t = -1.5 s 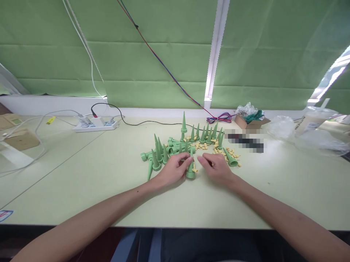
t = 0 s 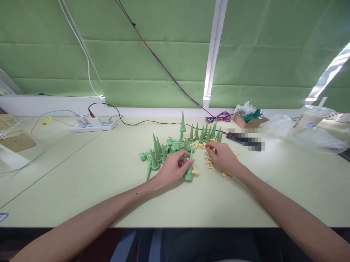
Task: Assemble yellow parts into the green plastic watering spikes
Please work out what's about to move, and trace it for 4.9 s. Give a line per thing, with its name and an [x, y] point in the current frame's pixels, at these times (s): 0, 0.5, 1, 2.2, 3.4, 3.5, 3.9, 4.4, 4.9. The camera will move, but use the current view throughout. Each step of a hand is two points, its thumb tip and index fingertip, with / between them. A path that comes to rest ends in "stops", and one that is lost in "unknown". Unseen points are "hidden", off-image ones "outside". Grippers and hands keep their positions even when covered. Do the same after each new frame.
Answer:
small yellow valve plug: hidden hidden hidden [201, 147] [192, 157] [192, 157] [192, 156] [196, 153] [197, 152]
left hand: [194, 160]/[191, 162] [194, 166]/[192, 168] [200, 185]/[196, 174] [191, 159]/[190, 163] [190, 156]/[191, 163] [190, 156]/[190, 163] [190, 156]/[190, 163] [191, 157]/[189, 164] [197, 168]/[192, 169]
right hand: [208, 148]/[205, 150] [208, 150]/[205, 152] [211, 149]/[204, 145] [205, 150]/[201, 148] [194, 160]/[191, 159] [194, 159]/[191, 160] [195, 158]/[192, 160] [198, 153]/[196, 156] [199, 153]/[197, 155]

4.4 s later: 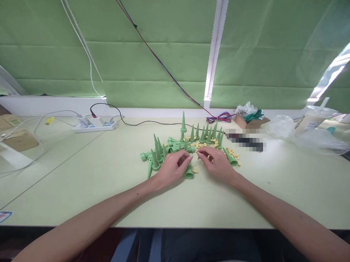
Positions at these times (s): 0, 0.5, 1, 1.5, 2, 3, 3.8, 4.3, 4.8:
green watering spike with yellow valve: [189, 171] [191, 170] [191, 171] [192, 166] [194, 167] [185, 159] [189, 166] stops
left hand: [192, 157]/[189, 164] [197, 168]/[193, 169] [197, 170]/[195, 172] [197, 172]/[195, 162] [197, 173]/[196, 164] [191, 160]/[191, 154] [191, 159]/[192, 158] stops
right hand: [199, 153]/[197, 156] [199, 153]/[198, 156] [199, 153]/[198, 155] [200, 152]/[199, 154] [201, 152]/[199, 154] [201, 153]/[199, 157] [197, 157]/[194, 160] [196, 158]/[193, 160] [195, 158]/[196, 164]

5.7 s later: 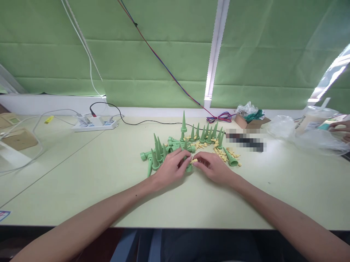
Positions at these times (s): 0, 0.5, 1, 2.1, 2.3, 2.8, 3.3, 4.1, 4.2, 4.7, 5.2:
right hand: [194, 162]/[194, 164] [194, 162]/[205, 171] [194, 164]/[195, 164] [194, 164]/[195, 166] [193, 162]/[199, 169] [193, 162]/[193, 160] [194, 163]/[199, 168] [194, 165]/[196, 166] [194, 165]/[197, 167] [195, 165]/[197, 168] [194, 164]/[200, 170]

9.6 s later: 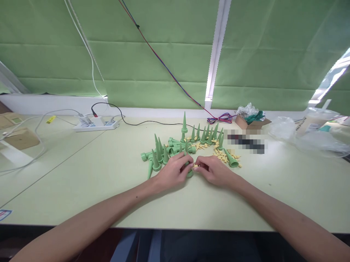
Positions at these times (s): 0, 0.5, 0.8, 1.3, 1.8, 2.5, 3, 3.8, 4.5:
small yellow valve plug: [196, 167] [196, 167] [196, 167] [195, 168] [197, 164] [196, 170] [195, 171] [195, 174] hidden
left hand: [191, 164]/[193, 167] [191, 164]/[193, 168] [191, 164]/[193, 168] [191, 165]/[193, 168] [190, 163]/[193, 165] [192, 159]/[196, 161] [192, 160]/[197, 162] [190, 160]/[197, 155] [191, 163]/[199, 156]
right hand: [196, 168]/[201, 171] [196, 169]/[200, 173] [196, 168]/[201, 174] [195, 168]/[202, 175] [195, 165]/[202, 172] [191, 175]/[204, 176] [190, 176]/[205, 178] [194, 167]/[206, 177] [191, 173]/[197, 175]

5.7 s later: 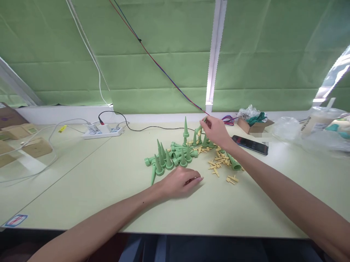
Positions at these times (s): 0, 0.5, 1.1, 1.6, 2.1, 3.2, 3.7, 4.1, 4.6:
green watering spike: [194, 154] [194, 154] [194, 154] [194, 154] [194, 154] [194, 156] [198, 158] [200, 161] [197, 165]
left hand: [200, 178]/[193, 188] [200, 179]/[192, 189] [199, 179]/[191, 188] [200, 179]/[191, 188] [200, 178]/[191, 187] [201, 179]/[192, 187] [200, 175]/[191, 184] [198, 169]/[194, 168] [199, 175]/[195, 169]
right hand: [201, 122]/[203, 126] [194, 118]/[198, 124] [194, 122]/[197, 127] [193, 121]/[196, 122] [197, 149]/[195, 149] [191, 157]/[188, 154] [198, 153]/[196, 148] [200, 160]/[202, 161] [199, 166]/[199, 169]

